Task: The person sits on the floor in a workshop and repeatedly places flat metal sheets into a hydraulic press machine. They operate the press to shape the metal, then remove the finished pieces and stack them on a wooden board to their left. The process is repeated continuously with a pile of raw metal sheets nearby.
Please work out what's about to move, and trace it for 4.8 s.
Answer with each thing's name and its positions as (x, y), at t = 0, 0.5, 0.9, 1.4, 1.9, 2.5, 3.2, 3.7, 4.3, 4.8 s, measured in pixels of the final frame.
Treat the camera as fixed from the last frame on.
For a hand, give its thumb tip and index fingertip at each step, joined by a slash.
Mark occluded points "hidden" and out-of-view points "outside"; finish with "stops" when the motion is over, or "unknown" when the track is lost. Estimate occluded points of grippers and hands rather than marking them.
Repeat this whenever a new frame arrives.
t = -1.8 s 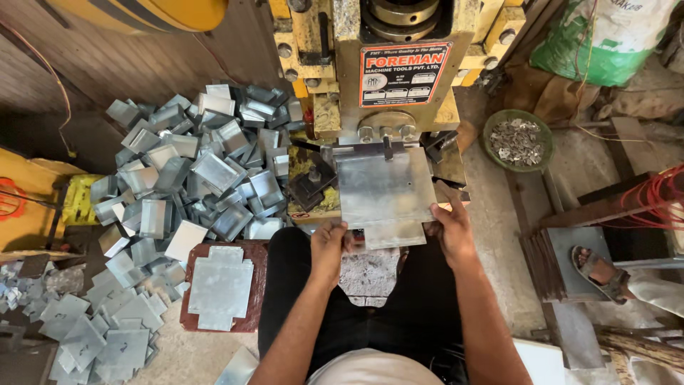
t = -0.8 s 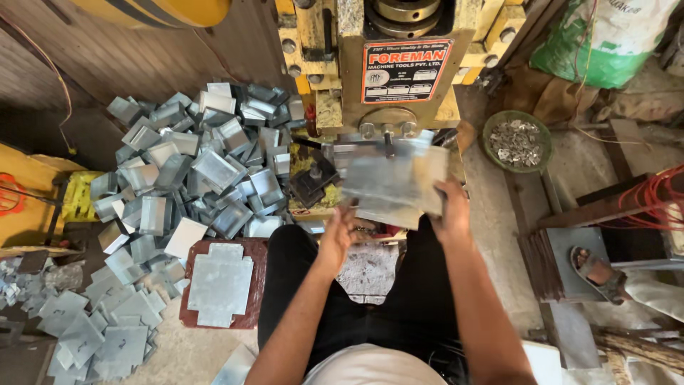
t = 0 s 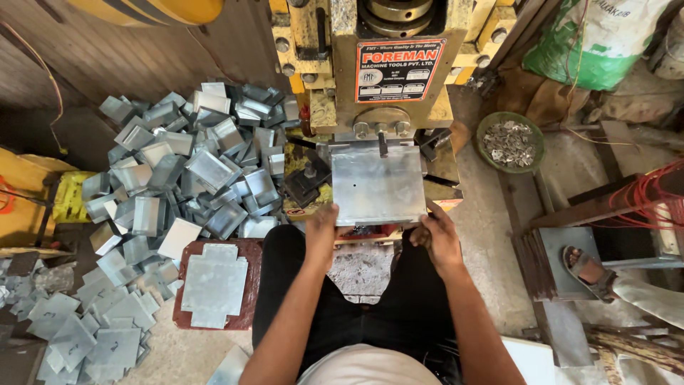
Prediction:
notched galvanized metal sheet: (377, 184) (379, 184) (382, 182) (398, 182) (376, 183) (375, 181) (389, 214) (378, 171) stops
left hand: (333, 207)/(338, 207) (335, 209)/(340, 198) (315, 203)/(334, 199) (349, 213)/(363, 207) (342, 212)/(343, 201) (352, 229)/(365, 229) (355, 227)/(357, 234) (352, 213)/(333, 193) (341, 199)/(333, 179) (343, 198)/(323, 180)
right hand: (425, 216)/(421, 199) (451, 201)/(421, 197) (461, 199)/(424, 196) (437, 191)/(434, 183) (392, 218)/(385, 219) (394, 215)/(394, 218) (465, 209)/(419, 199) (392, 210)/(418, 181) (397, 196)/(416, 168) (400, 195)/(433, 167)

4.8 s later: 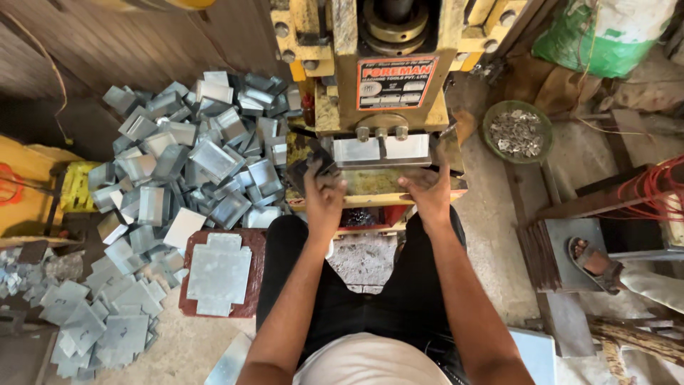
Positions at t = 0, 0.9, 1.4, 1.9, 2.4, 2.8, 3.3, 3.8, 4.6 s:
notched galvanized metal sheet: (382, 151) (319, 217) (154, 167) stops
notched galvanized metal sheet: (219, 274) (219, 274) (219, 274) (218, 275) (238, 286) (237, 284) (188, 243) (282, 205) (362, 175)
left hand: (343, 184)/(323, 165) (280, 245)/(283, 239) (218, 268)/(185, 277) (234, 303)/(191, 304) (224, 306)/(201, 318) (223, 308)/(233, 313) (188, 275)/(188, 272) (267, 250)/(266, 239) (319, 202)/(326, 197)
right hand: (402, 181)/(436, 151) (345, 251)/(341, 217) (319, 262)/(310, 250) (326, 258)/(320, 249) (321, 257)/(316, 248) (325, 252)/(320, 245) (334, 246)/(328, 239) (367, 230)/(358, 215) (403, 205)/(408, 184)

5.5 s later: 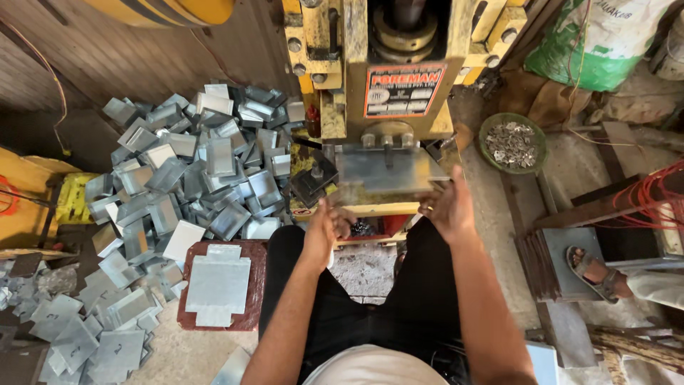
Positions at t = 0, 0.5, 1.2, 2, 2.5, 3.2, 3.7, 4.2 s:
notched galvanized metal sheet: (387, 174) (396, 183) (383, 181) (382, 171) (387, 177) (384, 177) (380, 166) (394, 198)
left hand: (320, 201)/(345, 195) (366, 219)/(366, 198) (343, 210)/(347, 199) (331, 194)/(361, 207) (355, 208)/(359, 205) (351, 236)/(370, 225) (381, 182)/(386, 190) (323, 187)/(362, 190)
right hand: (453, 174)/(429, 176) (398, 290)/(379, 278) (432, 217)/(431, 197) (425, 169)/(419, 171) (406, 216)/(398, 215) (399, 209)/(394, 210) (424, 215)/(405, 216) (434, 198)/(438, 179)

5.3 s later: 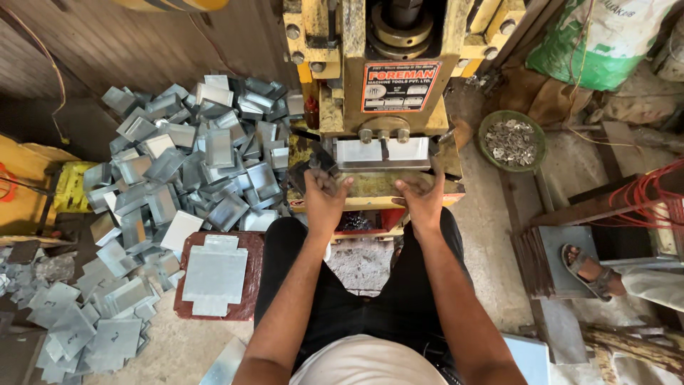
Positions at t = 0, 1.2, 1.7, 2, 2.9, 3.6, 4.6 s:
notched galvanized metal sheet: (383, 153) (184, 177) (214, 156) stops
notched galvanized metal sheet: (215, 275) (215, 275) (215, 275) (218, 280) (225, 290) (302, 225) (359, 194)
left hand: (352, 176)/(328, 174) (210, 245)/(210, 243) (232, 310)/(188, 309) (239, 315)/(194, 301) (227, 328)/(213, 320) (290, 276)/(291, 273) (334, 228)/(339, 225)
right hand: (400, 183)/(431, 161) (328, 275)/(323, 236) (341, 271)/(337, 251) (330, 271)/(323, 251) (331, 268)/(328, 257) (357, 261)/(353, 232) (401, 223)/(398, 210)

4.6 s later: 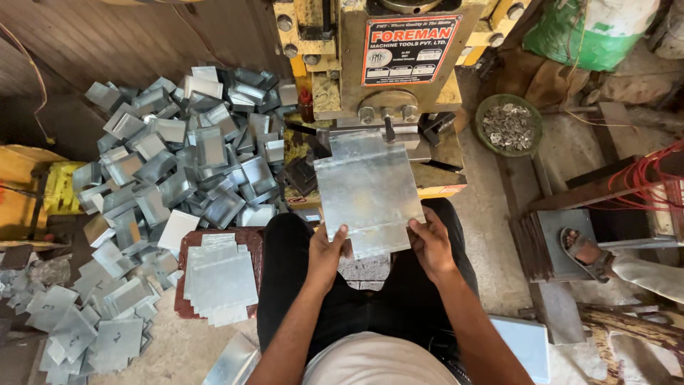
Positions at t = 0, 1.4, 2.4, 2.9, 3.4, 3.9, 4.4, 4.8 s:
notched galvanized metal sheet: (369, 192) (383, 177) (412, 177) (387, 189) (382, 175) (395, 155) (404, 174) (379, 168)
left hand: (345, 228)/(349, 225) (339, 203)/(346, 192) (343, 210)/(374, 205) (351, 209)/(342, 197) (341, 204)/(348, 196) (315, 193)/(342, 191) (361, 207)/(370, 202) (350, 199)/(346, 183)
right hand: (414, 223)/(410, 208) (427, 202)/(431, 179) (443, 197)/(440, 186) (442, 216)/(449, 197) (428, 199)/(430, 180) (463, 176)/(433, 173) (414, 204)/(412, 195) (396, 202)/(388, 206)

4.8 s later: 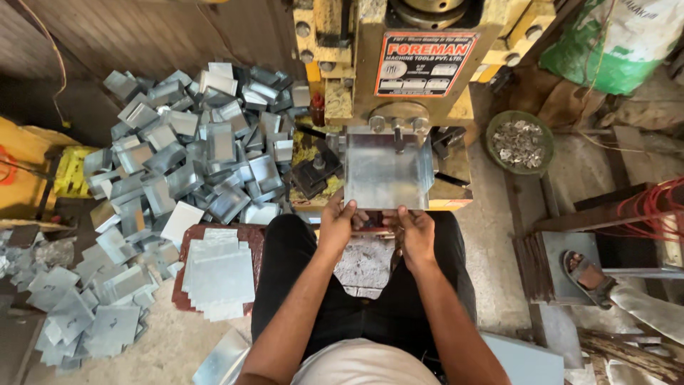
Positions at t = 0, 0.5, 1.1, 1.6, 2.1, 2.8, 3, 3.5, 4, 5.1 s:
notched galvanized metal sheet: (386, 171) (393, 155) (389, 177) (393, 170) (391, 159) (399, 165) (391, 174) (315, 231) (135, 186) hidden
notched galvanized metal sheet: (222, 278) (222, 278) (222, 278) (222, 278) (222, 278) (222, 278) (222, 278) (222, 278) (219, 284) (236, 210)
left hand: (355, 200)/(353, 184) (382, 223)/(384, 215) (373, 203)/(381, 216) (362, 208)/(349, 181) (359, 190)/(345, 166) (366, 183)/(352, 163) (351, 193)/(350, 183) (296, 244)/(288, 227) (213, 302)/(198, 319) (212, 271)/(220, 257)
right hand: (401, 206)/(392, 209) (408, 210)/(401, 208) (439, 204)/(419, 200) (412, 207)/(443, 179) (413, 187)/(433, 163) (422, 180)/(439, 169) (453, 180)/(442, 172) (371, 261)/(372, 215) (343, 260)/(331, 251) (356, 254)/(346, 250)

